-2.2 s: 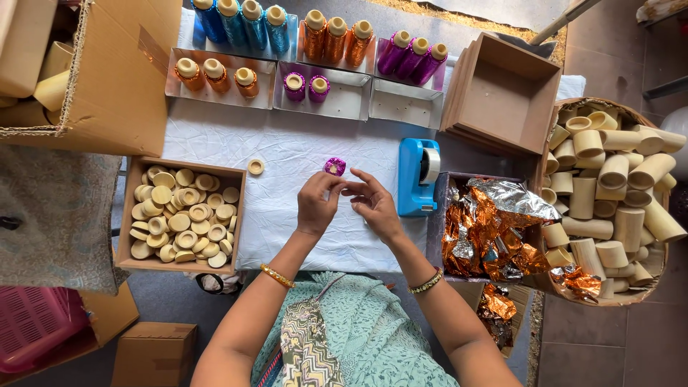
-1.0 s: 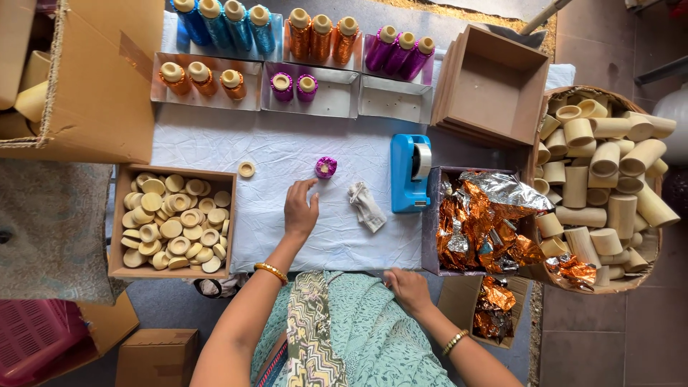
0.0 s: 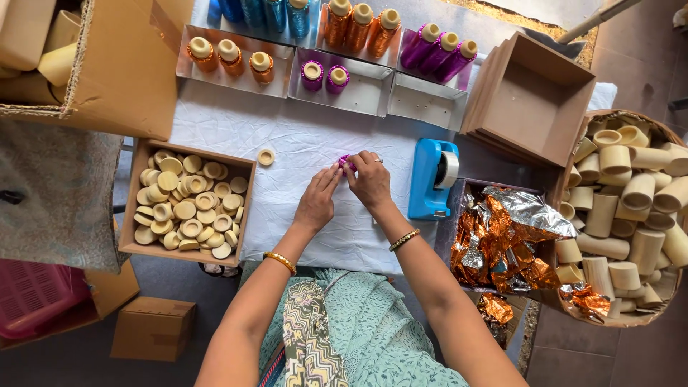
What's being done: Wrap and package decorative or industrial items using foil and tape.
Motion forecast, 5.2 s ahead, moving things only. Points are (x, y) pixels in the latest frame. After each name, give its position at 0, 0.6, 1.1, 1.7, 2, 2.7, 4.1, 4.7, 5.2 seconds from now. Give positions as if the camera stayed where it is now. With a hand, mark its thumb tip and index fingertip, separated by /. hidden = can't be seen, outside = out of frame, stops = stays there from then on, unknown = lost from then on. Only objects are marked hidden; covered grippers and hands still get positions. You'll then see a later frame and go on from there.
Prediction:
left hand: (324, 195)/(340, 169) (327, 191)/(341, 168) (340, 189)/(342, 169) (339, 174)/(341, 167) (341, 171)/(339, 166) (343, 172)/(343, 167) (340, 170)/(340, 161) (339, 180)/(341, 154) (325, 185)/(328, 161)
right hand: (346, 166)/(349, 162) (345, 168)/(348, 165) (347, 168)/(350, 167) (345, 170)/(347, 169) (345, 168)/(349, 167) (346, 169)/(348, 169) (351, 175)/(351, 151) (364, 183)/(358, 160) (352, 181)/(358, 153)

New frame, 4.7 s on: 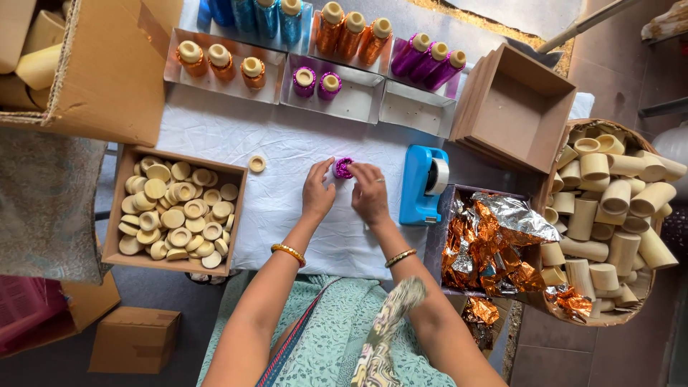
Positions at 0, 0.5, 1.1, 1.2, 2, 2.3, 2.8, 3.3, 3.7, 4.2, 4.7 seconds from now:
round wooden cap: (257, 163) (257, 163) hidden hidden hidden hidden hidden hidden (336, 204) (341, 200) hidden
small white rag: (368, 226) (368, 226) (368, 226) (364, 222) (339, 198) (336, 209) (339, 206) (345, 205) (351, 210) (360, 207) (351, 206)
left hand: (331, 183)/(333, 157) (316, 188)/(320, 164) (278, 178)/(281, 150) (274, 182)/(279, 156) (326, 183)/(340, 180) (328, 197)/(332, 182) (331, 188)/(344, 185) (333, 185)/(349, 186) (328, 183)/(343, 180) (329, 173)/(343, 165) (351, 192)/(350, 176)
right hand: (356, 186)/(351, 164) (344, 185)/(350, 157) (356, 181)/(361, 154) (363, 190)/(367, 169) (339, 211)/(335, 200) (336, 210)/(333, 201) (351, 213)/(339, 203) (341, 210)/(338, 199) (350, 207)/(347, 195) (354, 199)/(350, 191) (351, 203)/(346, 188)

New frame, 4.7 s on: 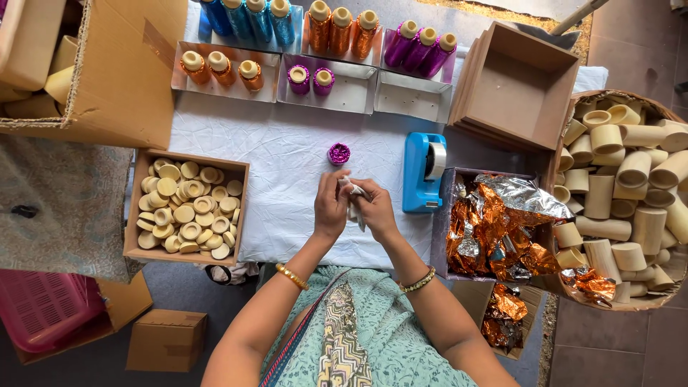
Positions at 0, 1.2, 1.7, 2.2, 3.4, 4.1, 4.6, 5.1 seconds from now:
small white rag: (351, 198) (357, 182) (356, 184) (357, 183) (356, 185) (364, 189) (344, 192) (346, 199)
left hand: (349, 182)/(347, 168) (347, 180)/(349, 173) (349, 177)/(348, 172) (352, 177)/(351, 173) (346, 180)/(347, 173) (324, 172)/(339, 164) (330, 177)/(347, 170) (333, 185)/(337, 171)
right hand: (353, 196)/(346, 181) (360, 184)/(360, 170) (357, 182)/(357, 169) (355, 180)/(356, 166) (356, 183)/(354, 174) (362, 192)/(359, 178) (348, 201)/(342, 189) (354, 206)/(347, 198)

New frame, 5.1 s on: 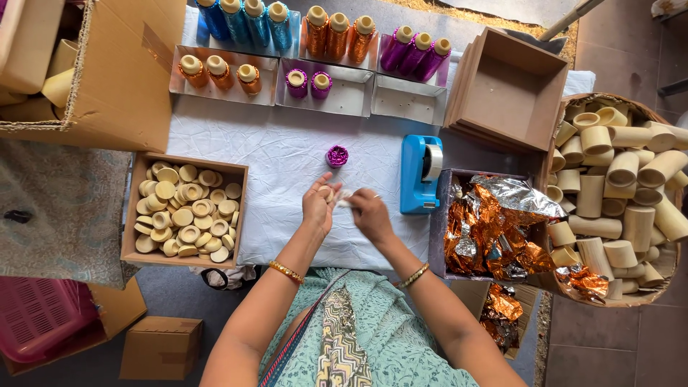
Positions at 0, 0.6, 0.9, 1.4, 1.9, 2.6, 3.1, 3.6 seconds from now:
round wooden cap: (326, 192) (342, 156) stops
small white rag: (344, 201) (365, 197) stops
left hand: (331, 188)/(334, 174) (325, 183)/(327, 175) (325, 191)/(328, 185) (324, 189)/(327, 185) (323, 189)/(326, 184) (321, 188)/(323, 183) (323, 186)/(325, 181) (309, 192)/(312, 187)
right hand: (352, 208)/(345, 200) (344, 165)/(343, 153) (338, 167)/(338, 152) (338, 162)/(336, 147) (337, 161)/(338, 148) (336, 159)/(348, 140) (335, 159)/(347, 145) (332, 169)/(343, 143)

